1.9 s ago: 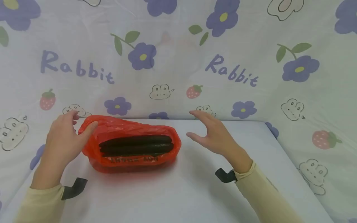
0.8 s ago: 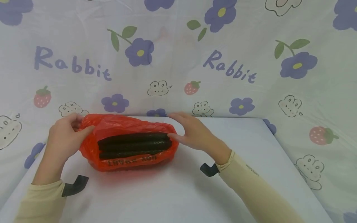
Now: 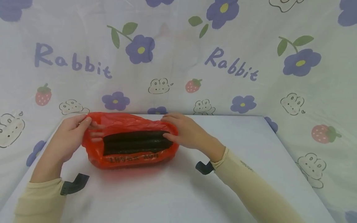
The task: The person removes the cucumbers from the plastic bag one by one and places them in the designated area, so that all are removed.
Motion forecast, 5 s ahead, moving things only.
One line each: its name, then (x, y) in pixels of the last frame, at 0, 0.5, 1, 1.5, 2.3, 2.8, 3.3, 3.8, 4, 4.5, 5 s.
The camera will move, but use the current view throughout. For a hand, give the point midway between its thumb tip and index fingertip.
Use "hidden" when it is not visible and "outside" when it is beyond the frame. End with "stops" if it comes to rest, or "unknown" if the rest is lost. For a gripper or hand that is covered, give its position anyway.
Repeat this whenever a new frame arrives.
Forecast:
right hand: (167, 128) (162, 133) (160, 135) (161, 139) (161, 142) (160, 142) (158, 143) (152, 144) (153, 144) (151, 139) (150, 136)

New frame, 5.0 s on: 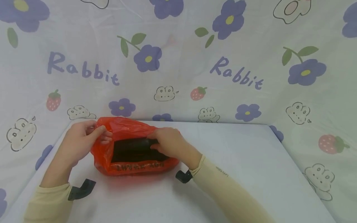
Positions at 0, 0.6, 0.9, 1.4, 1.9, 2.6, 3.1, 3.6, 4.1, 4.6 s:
dark green cucumber: (140, 144) (141, 140) (143, 137) (147, 135) (156, 134) (170, 132) (178, 130) (186, 130) (197, 130) (207, 130)
right hand: (155, 142) (156, 136) (160, 133) (169, 132) (178, 132) (190, 130) (196, 129) (202, 128) (213, 129) (221, 130)

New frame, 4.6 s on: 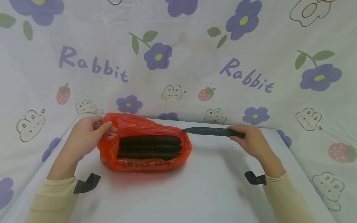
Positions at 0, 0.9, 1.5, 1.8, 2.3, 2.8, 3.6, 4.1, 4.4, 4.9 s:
dark green cucumber: (214, 131) (217, 135) (217, 139) (218, 140) (217, 143) stops
right hand: (228, 131) (230, 135) (230, 137) (230, 139) (229, 142) (229, 143) (228, 143) (226, 140) (223, 135) (212, 130)

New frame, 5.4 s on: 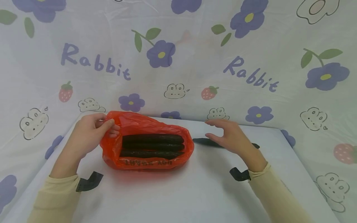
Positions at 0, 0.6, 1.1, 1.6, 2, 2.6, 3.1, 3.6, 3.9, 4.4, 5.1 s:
right hand: (206, 128) (196, 128) (189, 129) (185, 131) (182, 132) (174, 135) (168, 138) (166, 135) (167, 133) (167, 134) (165, 136)

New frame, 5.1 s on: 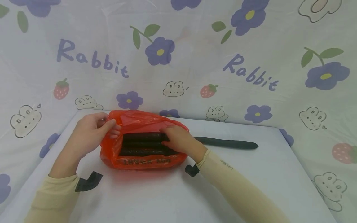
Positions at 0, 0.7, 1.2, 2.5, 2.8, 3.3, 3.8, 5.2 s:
dark green cucumber: (150, 137) (150, 137) (150, 137) (151, 131) (152, 130) (157, 129) (166, 129) (185, 129)
right hand: (164, 135) (164, 136) (167, 137) (172, 128) (176, 130) (184, 128) (191, 128) (207, 129)

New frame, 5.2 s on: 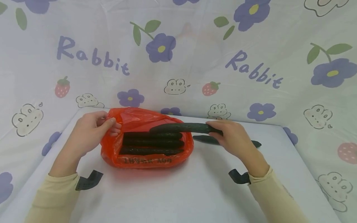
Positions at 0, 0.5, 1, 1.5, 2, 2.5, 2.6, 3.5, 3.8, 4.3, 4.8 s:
dark green cucumber: (186, 128) (193, 127) (200, 128) (205, 128) (210, 129) (216, 129) (217, 130) (227, 131) (230, 133) (231, 138) (231, 141)
right hand: (208, 128) (214, 128) (221, 129) (225, 130) (230, 130) (234, 132) (235, 132) (244, 134) (245, 135) (246, 138) (246, 140)

